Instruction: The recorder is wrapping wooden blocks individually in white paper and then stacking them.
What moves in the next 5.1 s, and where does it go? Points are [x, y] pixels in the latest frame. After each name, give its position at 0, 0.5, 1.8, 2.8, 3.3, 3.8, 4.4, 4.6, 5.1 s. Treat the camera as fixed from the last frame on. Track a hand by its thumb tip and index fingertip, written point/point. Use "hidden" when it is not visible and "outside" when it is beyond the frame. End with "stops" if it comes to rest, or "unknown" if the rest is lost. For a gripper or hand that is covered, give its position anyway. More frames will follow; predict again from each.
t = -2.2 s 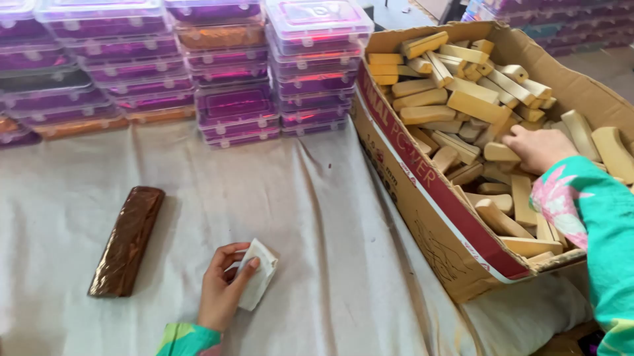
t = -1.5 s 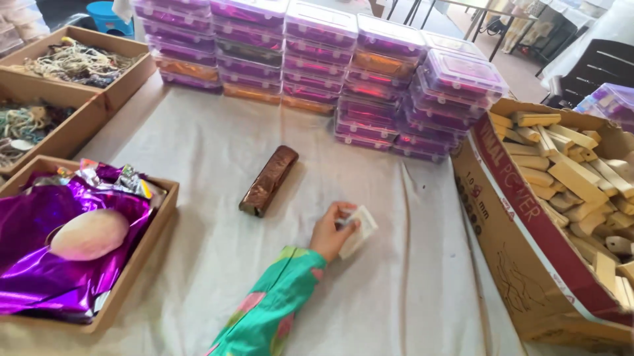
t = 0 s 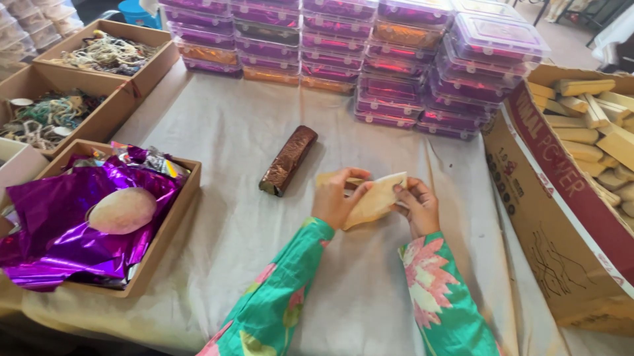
folded white paper: [379, 196] [377, 186] [371, 192] [380, 196] [380, 196] [373, 201] [353, 205] [372, 197] [379, 196]
left hand: [370, 187]/[364, 174] [351, 212]/[344, 175] [354, 218]/[346, 177] [353, 220]/[346, 179] [353, 221]/[346, 180] [353, 220]/[346, 179] [348, 216]/[346, 179] [355, 220]/[348, 179] [355, 219]/[348, 178]
right hand: [400, 187]/[401, 182] [382, 196]/[383, 181] [374, 213]/[364, 194] [390, 217]/[369, 199] [391, 214]/[372, 201] [382, 213]/[367, 200] [365, 219]/[354, 209] [382, 208]/[370, 199] [384, 207]/[372, 198]

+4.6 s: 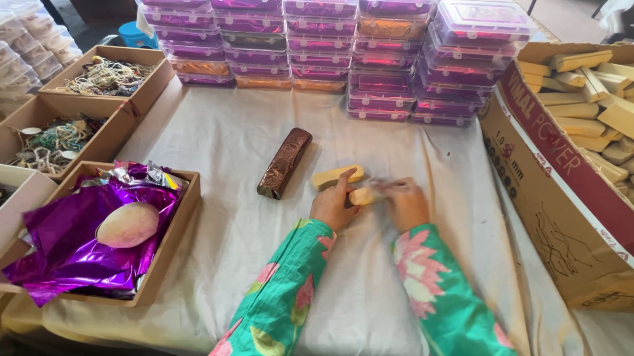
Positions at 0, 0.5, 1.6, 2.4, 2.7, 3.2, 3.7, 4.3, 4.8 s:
folded white paper: [376, 188] [384, 187] [394, 187] [357, 196] [389, 187] [390, 185] [375, 183] [375, 184] [370, 186]
left hand: [359, 211]/[352, 170] [359, 210]/[352, 169] [360, 210]/[353, 169] [355, 210]/[352, 170] [361, 210]/[354, 169] [363, 208]/[352, 186] [359, 203]/[353, 178] [358, 203]/[352, 166] [356, 204]/[352, 168]
right hand: [387, 199]/[374, 189] [388, 198]/[376, 188] [401, 195]/[392, 188] [369, 208]/[361, 200] [391, 199]/[383, 190] [399, 196]/[388, 181] [387, 198]/[374, 182] [379, 201]/[372, 186] [377, 202]/[371, 188]

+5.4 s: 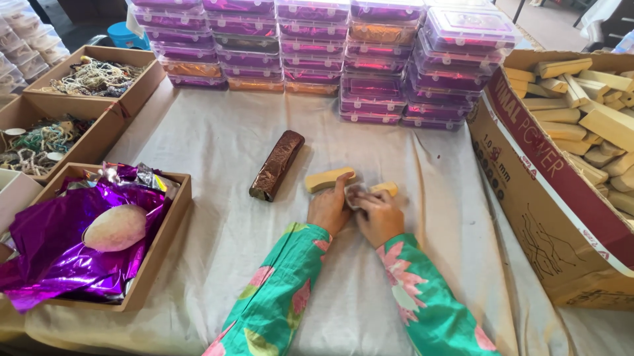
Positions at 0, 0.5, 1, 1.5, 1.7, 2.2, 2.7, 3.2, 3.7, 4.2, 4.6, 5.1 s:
folded white paper: [355, 194] [371, 186] [383, 183] [387, 181] [357, 193] [375, 187] [375, 192] [374, 192] [365, 195] [357, 195] [383, 190] [389, 184]
pale wooden block: [374, 192] [368, 195] [368, 194] [370, 193] [378, 189] [365, 196] [364, 196] [362, 198] [363, 197] [374, 192] [365, 196] [368, 193]
left hand: [351, 207]/[348, 172] [355, 207]/[350, 176] [357, 209]/[351, 178] [358, 205]/[348, 175] [354, 206]/[349, 175] [350, 209]/[348, 194] [354, 206]/[348, 185] [353, 207]/[348, 182] [353, 211]/[349, 182] [349, 210]/[346, 174] [352, 212]/[346, 176] [356, 210]/[350, 192]
right hand: [365, 209]/[359, 198] [375, 204]/[368, 190] [388, 197]/[379, 182] [391, 194]/[383, 181] [369, 207]/[360, 194] [385, 200]/[374, 183] [381, 204]/[371, 191] [380, 206]/[371, 195] [377, 206]/[367, 195] [367, 208]/[355, 195] [388, 204]/[376, 191] [396, 200]/[385, 186]

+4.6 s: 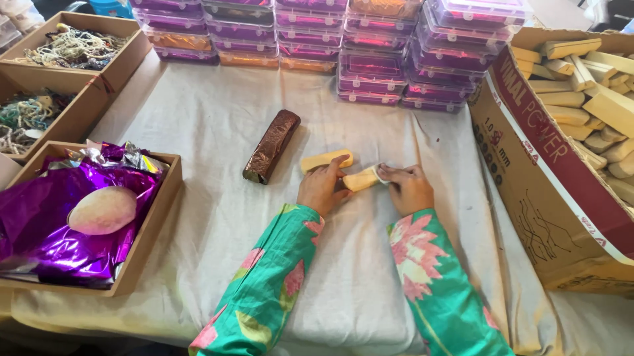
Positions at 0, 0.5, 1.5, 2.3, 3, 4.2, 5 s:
folded white paper: [382, 173] [388, 167] [385, 167] [362, 180] [387, 167] [369, 172] [374, 169]
pale wooden block: [364, 179] [367, 176] [367, 176] [374, 171] [366, 176] stops
left hand: [350, 195]/[345, 158] [354, 193]/[348, 174] [355, 192]/[349, 174] [356, 190]/[348, 172] [352, 187]/[348, 163] [354, 191]/[352, 159] [344, 184]/[353, 148]
right hand: [387, 187]/[375, 174] [395, 183]/[385, 169] [392, 186]/[378, 164] [375, 192]/[359, 175] [393, 182]/[381, 164] [375, 186]/[366, 168] [380, 186]/[369, 167]

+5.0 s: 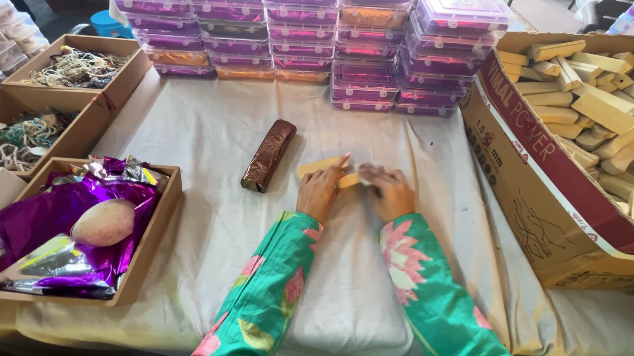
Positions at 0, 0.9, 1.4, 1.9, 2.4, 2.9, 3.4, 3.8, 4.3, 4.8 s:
folded white paper: [366, 174] [350, 188] [366, 179] [367, 180] [359, 183] [369, 173] [355, 192] [382, 161] [388, 156] [346, 188]
pale wooden block: [355, 179] [370, 177] [363, 182] [364, 181] [366, 178] [386, 163] [382, 165] [381, 167] [378, 166] [371, 166]
left hand: [338, 190]/[344, 154] [351, 202]/[341, 159] [352, 202]/[339, 158] [353, 202]/[341, 158] [351, 202]/[341, 160] [347, 198]/[349, 171] [349, 200]/[348, 170] [351, 199]/[348, 167] [350, 197]/[346, 165] [346, 199]/[345, 167]
right hand: [372, 190]/[361, 172] [365, 200]/[354, 186] [375, 195]/[362, 178] [379, 195]/[364, 178] [371, 198]/[356, 183] [379, 186]/[368, 169] [369, 190]/[360, 181] [388, 182]/[376, 163] [381, 180]/[378, 157] [356, 201]/[350, 187]

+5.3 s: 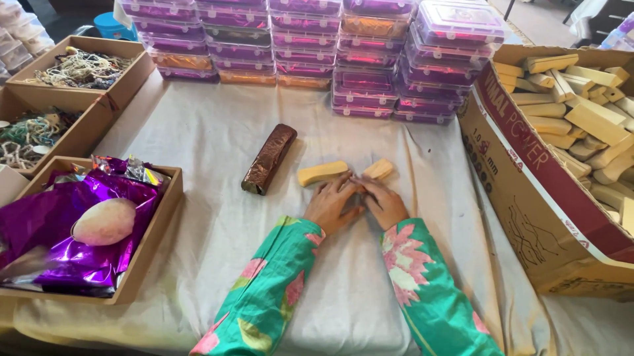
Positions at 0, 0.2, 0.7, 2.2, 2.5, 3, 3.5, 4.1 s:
folded white paper: [357, 184] [358, 189] [371, 182] [356, 179] [378, 176] [373, 175] [355, 183] [352, 184]
pale wooden block: [374, 173] [374, 173] [358, 189] [356, 185] [363, 186] [360, 185] [356, 193] [358, 193]
left hand: [358, 212]/[361, 184] [357, 206]/[348, 173] [354, 205]/[343, 166] [349, 200]/[350, 166] [346, 201]/[353, 171] [343, 201]/[347, 170] [351, 206]/[350, 174] [353, 205]/[347, 169]
right hand: [366, 197]/[356, 177] [365, 190]/[362, 170] [376, 191]/[365, 177] [372, 190]/[360, 172] [388, 189]/[373, 171] [382, 191]/[367, 172] [369, 196]/[354, 179] [366, 200]/[353, 184]

